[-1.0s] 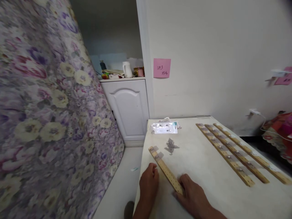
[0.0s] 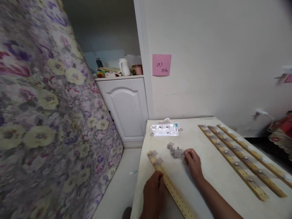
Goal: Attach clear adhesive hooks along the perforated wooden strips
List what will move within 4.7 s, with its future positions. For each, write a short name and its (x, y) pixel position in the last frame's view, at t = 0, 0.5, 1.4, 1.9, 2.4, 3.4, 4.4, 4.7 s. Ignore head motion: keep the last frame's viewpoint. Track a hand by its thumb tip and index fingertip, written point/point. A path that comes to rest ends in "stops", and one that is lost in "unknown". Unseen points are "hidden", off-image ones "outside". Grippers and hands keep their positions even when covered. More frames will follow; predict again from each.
clear adhesive hook: (179, 153) (171, 167) (163, 173) stops
left hand: (162, 178)/(165, 181) (163, 176)/(164, 173) (163, 180)/(162, 177) (163, 179)/(162, 176) (162, 180)/(162, 176) (157, 185)/(160, 177) (159, 192)/(163, 178) (158, 192)/(163, 179)
right hand: (184, 151)/(184, 156) (170, 164)/(171, 162) (166, 169)/(167, 169) stops

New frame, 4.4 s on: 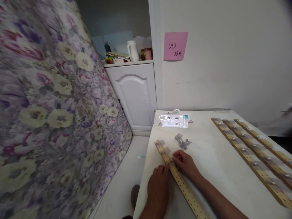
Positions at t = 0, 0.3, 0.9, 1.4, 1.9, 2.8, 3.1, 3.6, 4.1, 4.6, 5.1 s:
left hand: (165, 178)/(169, 166) (164, 178)/(169, 166) (165, 177)/(170, 167) (166, 177)/(170, 167) (166, 170)/(170, 164) (167, 167)/(166, 167) (169, 169)/(167, 173) (165, 168)/(165, 170) (165, 172)/(169, 165) stops
right hand: (174, 158)/(174, 158) (173, 159)/(174, 158) (173, 163)/(172, 153) (175, 162)/(172, 155) (175, 158)/(175, 156) (171, 167)/(173, 166) (173, 160)/(175, 163) (174, 157)/(176, 161) stops

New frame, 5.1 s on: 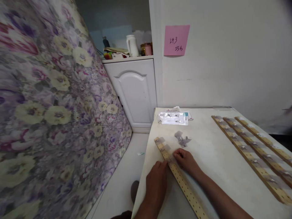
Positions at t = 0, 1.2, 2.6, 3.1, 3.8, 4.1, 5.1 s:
clear adhesive hook: hidden hidden (184, 142) (186, 140) (172, 158) (174, 161) (176, 165)
left hand: (164, 170)/(168, 162) (164, 170)/(168, 162) (165, 165)/(167, 160) (164, 166)/(167, 169) (168, 158)/(174, 166) (171, 162)/(173, 160) (174, 170)/(176, 166)
right hand: (175, 155)/(175, 158) (174, 155)/(174, 156) (188, 146)/(186, 144) (192, 141)/(189, 140) (182, 160)/(176, 159) (183, 163)/(177, 163) (179, 164)/(178, 161)

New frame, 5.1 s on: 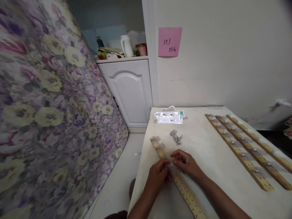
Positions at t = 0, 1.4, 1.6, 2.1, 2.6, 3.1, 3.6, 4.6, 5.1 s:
clear adhesive hook: (171, 162) (173, 169) stops
left hand: (169, 167)/(171, 164) (167, 175)/(170, 174) (168, 175)/(170, 174) (168, 175)/(170, 175) (168, 174)/(170, 174) (168, 174)/(170, 174) (168, 175)/(170, 175) (168, 175)/(170, 175) (169, 177)/(168, 175)
right hand: (173, 162)/(173, 158) (177, 168)/(176, 165) (176, 169)/(176, 165) (176, 169)/(176, 165) (175, 171)/(175, 165) (176, 171)/(175, 165) (177, 171)/(175, 165) (176, 168)/(175, 163) (176, 172)/(174, 164)

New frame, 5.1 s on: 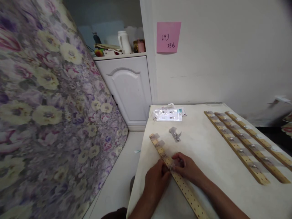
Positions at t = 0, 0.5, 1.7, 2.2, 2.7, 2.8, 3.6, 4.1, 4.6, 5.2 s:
perforated wooden strip: (176, 176) (176, 176) (176, 176) (176, 175) (173, 163) (172, 162) (170, 159) stops
clear adhesive hook: (171, 167) (171, 167) (170, 167) (164, 145) stops
clear adhesive hook: hidden hidden hidden hidden hidden hidden (177, 137) (183, 143) (173, 155) (172, 162)
left hand: (168, 173)/(167, 171) (169, 173)/(168, 172) (167, 172)/(167, 171) (162, 167)/(162, 169) (163, 167)/(162, 169) (163, 167)/(162, 169) (164, 163)/(164, 166) (168, 161)/(168, 163) (169, 157)/(170, 156) (169, 167)/(168, 163)
right hand: (175, 168)/(173, 160) (174, 168)/(173, 161) (182, 172)/(182, 165) (185, 190)/(186, 186) (175, 165)/(178, 163) (173, 162)/(176, 161) (178, 138)/(179, 131) (187, 142)/(188, 146) (179, 154)/(176, 148) (175, 162)/(173, 157)

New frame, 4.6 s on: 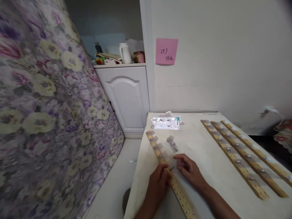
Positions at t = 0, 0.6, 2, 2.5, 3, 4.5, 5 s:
clear adhesive hook: (172, 167) (170, 174) (168, 167) stops
left hand: (167, 170)/(169, 168) (168, 181)/(166, 176) (165, 172)/(166, 168) (165, 173)/(166, 170) (165, 173)/(167, 169) (166, 173)/(167, 170) (165, 173)/(167, 171)
right hand: (178, 166)/(175, 160) (174, 175)/(172, 170) (172, 167)/(170, 162) stops

